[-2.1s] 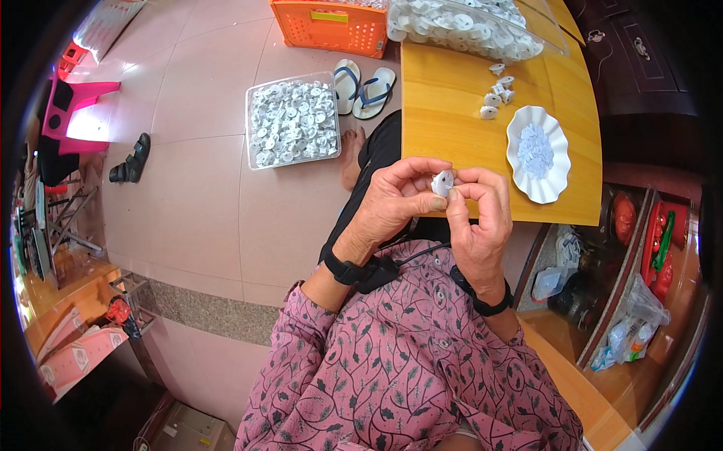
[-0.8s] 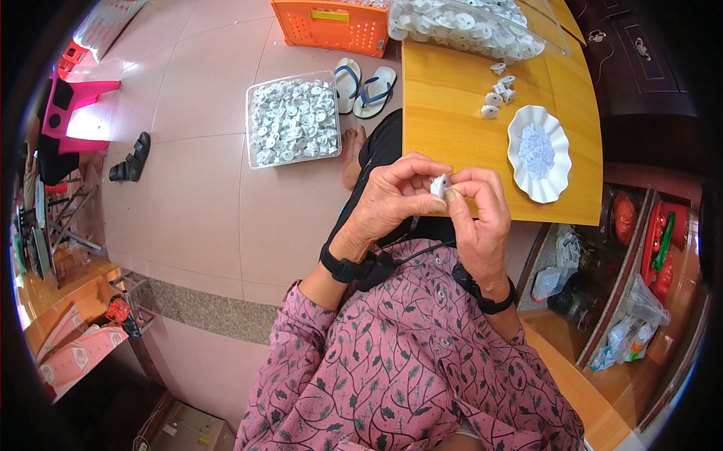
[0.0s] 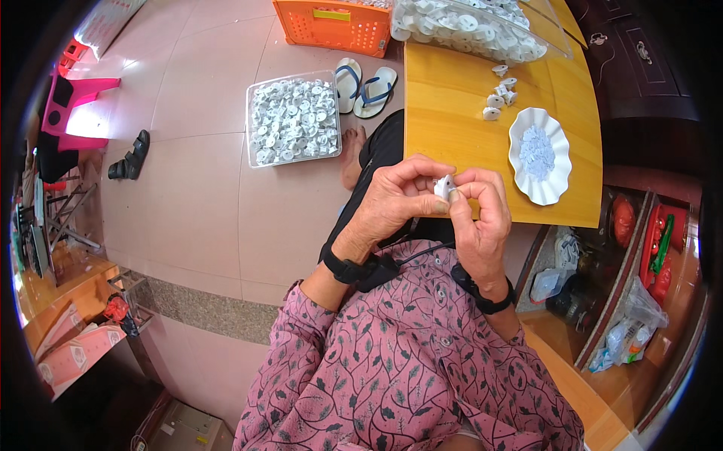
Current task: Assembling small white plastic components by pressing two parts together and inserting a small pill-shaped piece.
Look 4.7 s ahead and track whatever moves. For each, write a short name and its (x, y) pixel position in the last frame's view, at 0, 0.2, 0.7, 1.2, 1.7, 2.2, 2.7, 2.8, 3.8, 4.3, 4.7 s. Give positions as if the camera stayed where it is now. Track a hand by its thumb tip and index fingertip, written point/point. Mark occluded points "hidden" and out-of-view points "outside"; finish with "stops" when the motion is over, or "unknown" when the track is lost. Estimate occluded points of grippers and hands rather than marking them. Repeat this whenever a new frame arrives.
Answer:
white round plastic component: (444, 187) (441, 189) (441, 187) (441, 188) (455, 192) (459, 195) (467, 199) stops
left hand: (445, 207)/(447, 170) (443, 211)/(447, 174) (446, 206)/(448, 172) (446, 208)/(448, 173) (458, 212)/(463, 179) (459, 217)/(469, 182) (463, 219)/(471, 182) (464, 220)/(472, 182) (468, 217)/(472, 179) stops
right hand: (457, 193)/(463, 194) (455, 195)/(460, 196) (455, 193)/(461, 191) (455, 192)/(460, 193) (470, 197)/(473, 198) (474, 205)/(481, 204) (486, 211)/(489, 212) (486, 211)/(490, 212) (487, 209)/(495, 211) (483, 208)/(488, 205) (485, 206)/(489, 207)

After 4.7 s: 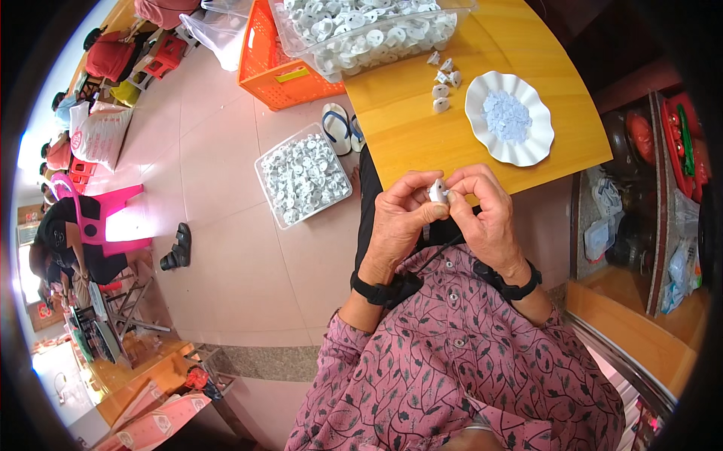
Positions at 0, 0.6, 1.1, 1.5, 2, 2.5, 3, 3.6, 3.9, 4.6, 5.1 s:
white round plastic component: (437, 193) (431, 188) (431, 185) (434, 189) (434, 192) (433, 191) (434, 191) (434, 193) (428, 184) (425, 177) (425, 178)
tiny pale pill-shaped piece: (443, 193) (439, 192) (437, 189) hidden hidden hidden hidden hidden (448, 186) (447, 171) (448, 169)
left hand: (443, 207)/(437, 175) (430, 199)/(434, 176) (433, 198)/(432, 173) (440, 209)/(431, 171) (439, 211)/(431, 177) (439, 210)/(430, 175) (439, 210)/(429, 176) (441, 209)/(432, 178) (435, 198)/(427, 170) (428, 188)/(422, 165) (428, 187)/(422, 167)
right hand: (455, 195)/(459, 194) (450, 196)/(449, 183) (448, 193)/(450, 186) (448, 193)/(453, 190) (447, 197)/(455, 196) (445, 195)/(453, 195) (446, 195)/(453, 195) (448, 195)/(455, 196) (457, 189)/(463, 188) (457, 170)/(463, 168) (504, 163)/(519, 145)

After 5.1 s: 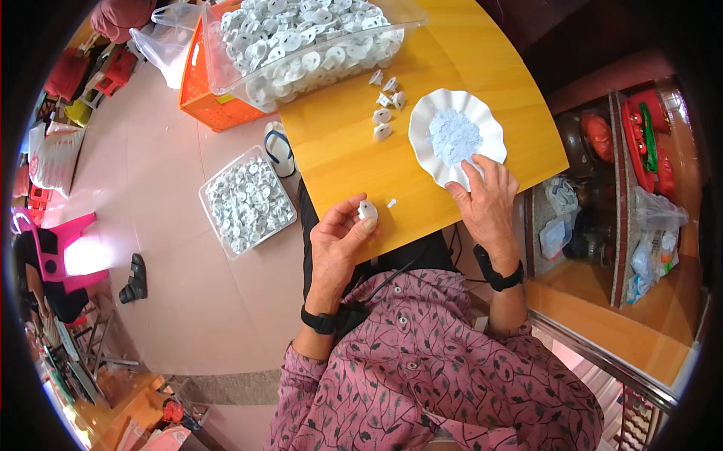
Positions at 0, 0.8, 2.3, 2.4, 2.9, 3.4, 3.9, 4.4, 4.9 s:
white round plastic component: (367, 211) (367, 212) (380, 220) (380, 221) stops
left hand: (371, 221)/(364, 199) (370, 222)/(364, 198) (380, 240)/(373, 203) (381, 239)/(373, 203) (384, 240)/(375, 206) (385, 241)/(376, 208) (387, 242)/(376, 208) (384, 238)/(374, 209) (382, 237)/(373, 207)
right hand: (452, 187)/(468, 166) (468, 194)/(471, 189) unknown

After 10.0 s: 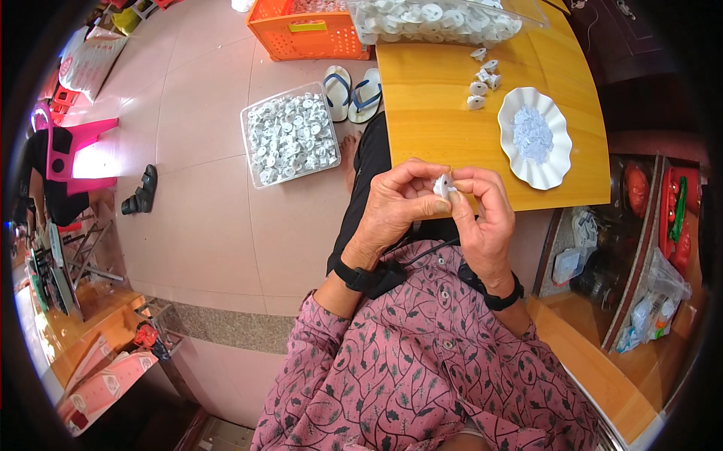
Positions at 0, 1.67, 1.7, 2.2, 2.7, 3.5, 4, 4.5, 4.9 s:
white round plastic component: (444, 186) (441, 194) (441, 194) (442, 187) (440, 189) (439, 190) (439, 197) (443, 207) (446, 205)
left hand: (446, 207)/(442, 172) (443, 213)/(442, 179) (443, 214)/(442, 179) (443, 205)/(442, 170) (441, 207)/(440, 173) (439, 209)/(437, 171) (443, 215)/(442, 184) (443, 224)/(445, 188) (448, 222)/(449, 185)
right hand: (456, 194)/(461, 189) (456, 198)/(461, 195) (455, 198)/(461, 195) (456, 194)/(459, 189) (454, 195)/(458, 193) (453, 200)/(457, 197) (451, 207)/(456, 206) (458, 212)/(459, 212) (460, 216)/(463, 215)

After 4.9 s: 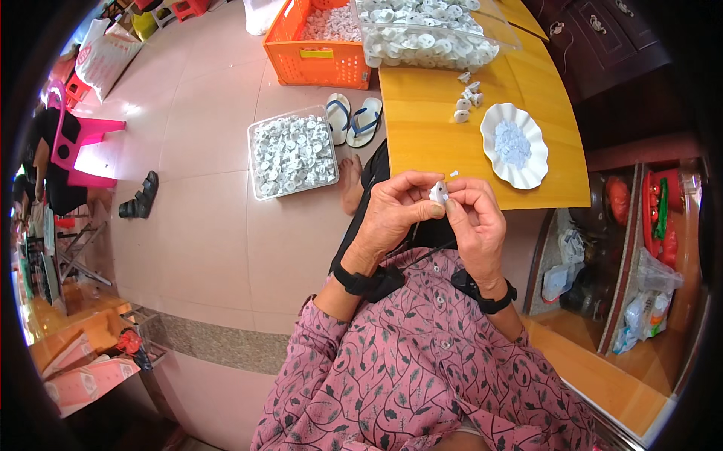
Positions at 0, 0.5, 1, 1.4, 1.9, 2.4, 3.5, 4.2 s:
white round plastic component: (438, 193) (439, 193) (436, 183) (438, 182) (430, 58) hidden hidden hidden
white round plastic component: (461, 116) (461, 116) (461, 116) (461, 116) (461, 116) (461, 116) (448, 135) (446, 177)
left hand: (440, 208)/(439, 178) (441, 206)/(441, 181) (434, 197)/(434, 168) (437, 195)/(436, 169) (438, 59)/(427, 53) (431, 63)/(414, 46) (448, 132)/(449, 126) (452, 187)/(450, 170)
right hand: (451, 202)/(453, 200) (453, 195)/(458, 195) (452, 184)/(450, 183) (449, 183)/(452, 184) (469, 189)/(473, 188) (516, 184)/(520, 181) (492, 190)/(509, 176) (503, 195)/(511, 183)

